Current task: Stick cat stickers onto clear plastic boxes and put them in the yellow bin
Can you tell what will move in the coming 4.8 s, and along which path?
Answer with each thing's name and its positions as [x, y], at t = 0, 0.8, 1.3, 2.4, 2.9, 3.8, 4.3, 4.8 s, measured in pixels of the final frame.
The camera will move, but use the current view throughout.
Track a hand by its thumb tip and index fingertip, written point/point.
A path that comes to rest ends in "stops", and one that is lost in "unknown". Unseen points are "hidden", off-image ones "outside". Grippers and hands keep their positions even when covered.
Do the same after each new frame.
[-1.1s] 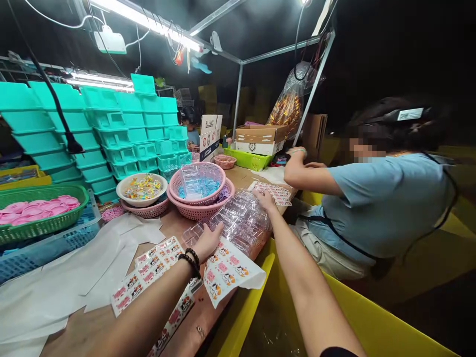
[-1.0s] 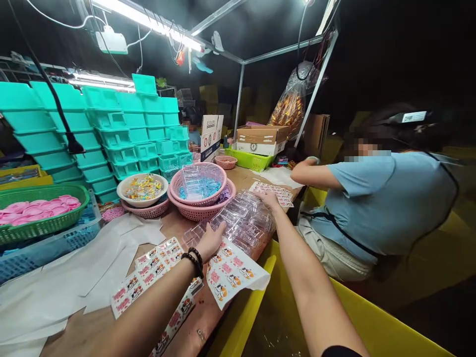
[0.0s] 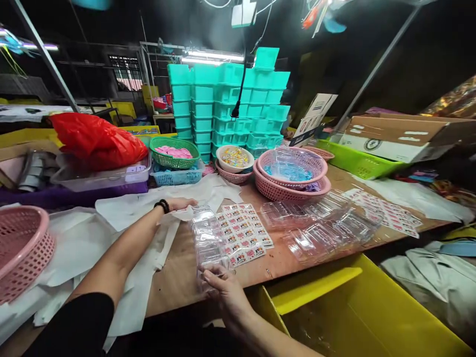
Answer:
cat sticker sheet, partly used: [177, 216] [192, 258] [196, 294] [205, 310] [208, 310] [193, 311] [196, 329] [197, 323]
cat sticker: hidden hidden hidden [202, 266] [199, 269] [207, 278] stops
left hand: [199, 195]/[199, 195] [170, 227]/[165, 212] [192, 289]/[192, 285] [183, 307]/[189, 311] [186, 311]/[190, 316] [180, 307]/[188, 291] [193, 313]/[196, 309] [189, 303]/[193, 318]
right hand: [203, 270]/[206, 271] [202, 259]/[212, 243] [206, 284]/[214, 286] [202, 254]/[215, 265] [199, 259]/[213, 269] [207, 308]/[208, 316] [197, 303]/[198, 312] [212, 334]/[209, 328]

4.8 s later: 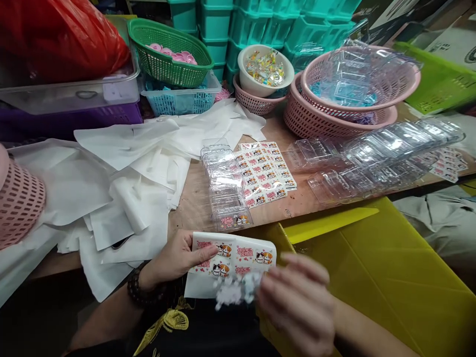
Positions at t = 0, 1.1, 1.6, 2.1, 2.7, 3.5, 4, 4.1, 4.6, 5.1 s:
cat sticker sheet, partly used: [229, 263] [236, 241] [237, 245] [236, 242] [232, 243] [233, 242] [234, 260] [231, 265] [193, 261] [194, 254]
cat sticker: [237, 290] [245, 181] [238, 179] [226, 178] [224, 180] [223, 185] [224, 185] [224, 185] hidden hidden
left hand: [220, 248]/[222, 256] [223, 240]/[224, 243] [218, 241]/[222, 243] [218, 239]/[222, 241] [217, 242]/[221, 243] [219, 241]/[221, 241] [218, 256]/[214, 262] [220, 259]/[213, 266] [180, 248]/[185, 248] [178, 238]/[188, 240]
right hand: [248, 274]/[245, 269] [250, 189]/[252, 180] [241, 190]/[249, 178] [226, 176]/[238, 178] [222, 179]/[236, 181] [225, 183]/[232, 184] [243, 216]/[241, 216] [240, 220]/[242, 209] [226, 227]/[216, 206] [218, 257]/[222, 225]

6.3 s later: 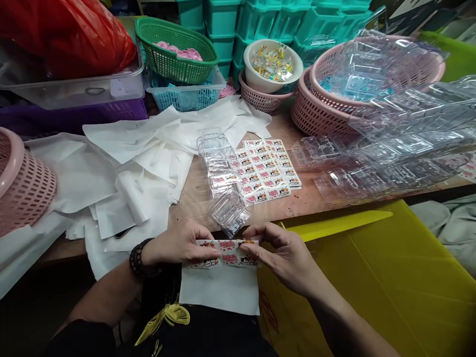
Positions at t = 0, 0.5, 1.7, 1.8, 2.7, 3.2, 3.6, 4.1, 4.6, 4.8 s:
cat sticker sheet, partly used: [222, 273] [238, 270] [237, 250] [237, 251] [237, 244] [214, 246] [222, 263] [223, 258] [219, 251] [217, 218]
cat sticker: [238, 256] [268, 192] [225, 202] [225, 202] [226, 201] [226, 200] [226, 200] [226, 200] hidden hidden
cat sticker: hidden hidden hidden hidden hidden hidden hidden hidden [215, 253] [234, 161]
left hand: [221, 256]/[214, 259] [220, 257]/[218, 257] [218, 249]/[220, 249] [218, 249]/[221, 249] [220, 243]/[222, 245] [211, 246]/[215, 233] [212, 246]/[218, 245] [220, 238]/[225, 240] [215, 222]/[222, 227] [205, 199]/[209, 199]
right hand: [242, 244]/[242, 236] [283, 201]/[284, 201] [225, 194]/[231, 196] [225, 193]/[231, 195] [227, 197]/[230, 196] [230, 246]/[231, 249] [223, 245]/[226, 249] [229, 233]/[227, 235] [241, 251]/[228, 261] [238, 158]/[244, 164]

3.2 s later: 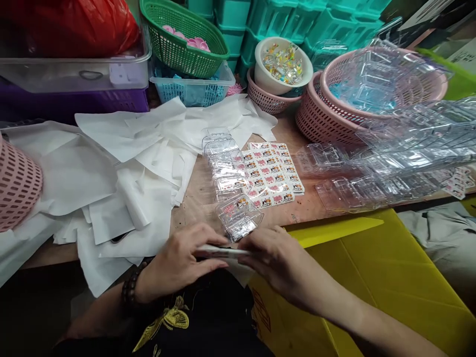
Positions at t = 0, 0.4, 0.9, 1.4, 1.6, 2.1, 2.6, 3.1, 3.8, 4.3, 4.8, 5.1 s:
cat sticker sheet, partly used: [225, 258] [234, 278] [235, 272] [233, 266] [231, 230] [235, 215] [240, 217] [241, 212] [235, 226] [236, 246] [225, 204] [226, 197]
cat sticker: hidden hidden hidden [232, 271] [252, 169] [231, 154] [229, 158] [231, 157] [231, 157] [231, 157] hidden hidden
cat sticker: hidden hidden hidden hidden hidden hidden hidden hidden hidden hidden [233, 142] [223, 145]
left hand: [221, 258]/[225, 244] [223, 258]/[227, 256] [231, 250]/[234, 250] [230, 235]/[232, 237] [219, 208]/[220, 207] [229, 188]/[233, 184] [233, 192]/[233, 191] [230, 187]/[234, 183] [228, 213]/[230, 199] [237, 212]/[218, 219] [223, 179]/[219, 184] [224, 178]/[220, 182]
right hand: [241, 258]/[242, 261] [237, 259]/[239, 263] [243, 247]/[240, 247] [261, 269]/[246, 280] [259, 167]/[262, 173] [229, 149]/[240, 152] [231, 152]/[238, 156] [242, 185]/[244, 176] [256, 201]/[258, 206] [263, 197]/[255, 201] [236, 138]/[246, 142] [223, 141]/[231, 143]

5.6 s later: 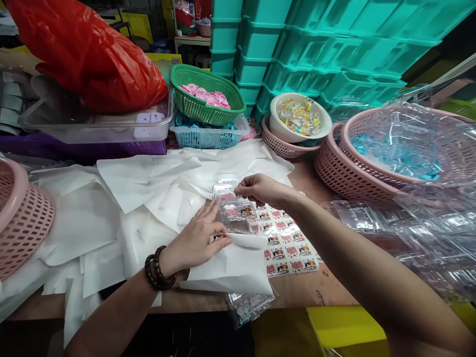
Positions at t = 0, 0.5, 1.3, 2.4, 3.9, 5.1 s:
cat sticker sheet, partly used: [231, 264] [234, 263] [229, 280] [182, 333] hidden hidden
left hand: [229, 240]/[226, 240] [230, 240]/[227, 240] [225, 245]/[221, 250] [189, 286]/[184, 286] unknown
right hand: [231, 193]/[239, 196] [234, 194]/[240, 196] [238, 256]/[245, 251] [209, 176]/[222, 164] [238, 180]/[250, 186] [230, 176]/[236, 177]

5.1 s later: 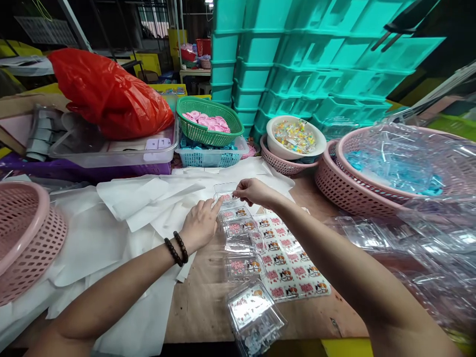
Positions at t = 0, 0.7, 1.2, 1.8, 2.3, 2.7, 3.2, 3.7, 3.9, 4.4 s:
full cat sticker sheet: [286, 258] [290, 258] hidden hidden hidden outside outside [176, 293] [201, 263] [204, 264]
cat sticker: hidden hidden hidden hidden hidden hidden hidden [245, 206] [230, 184] [225, 185]
left hand: [210, 217]/[222, 197] [214, 217]/[223, 199] outside/[354, 320] unknown
right hand: [230, 194]/[236, 195] [291, 229]/[297, 228] unknown

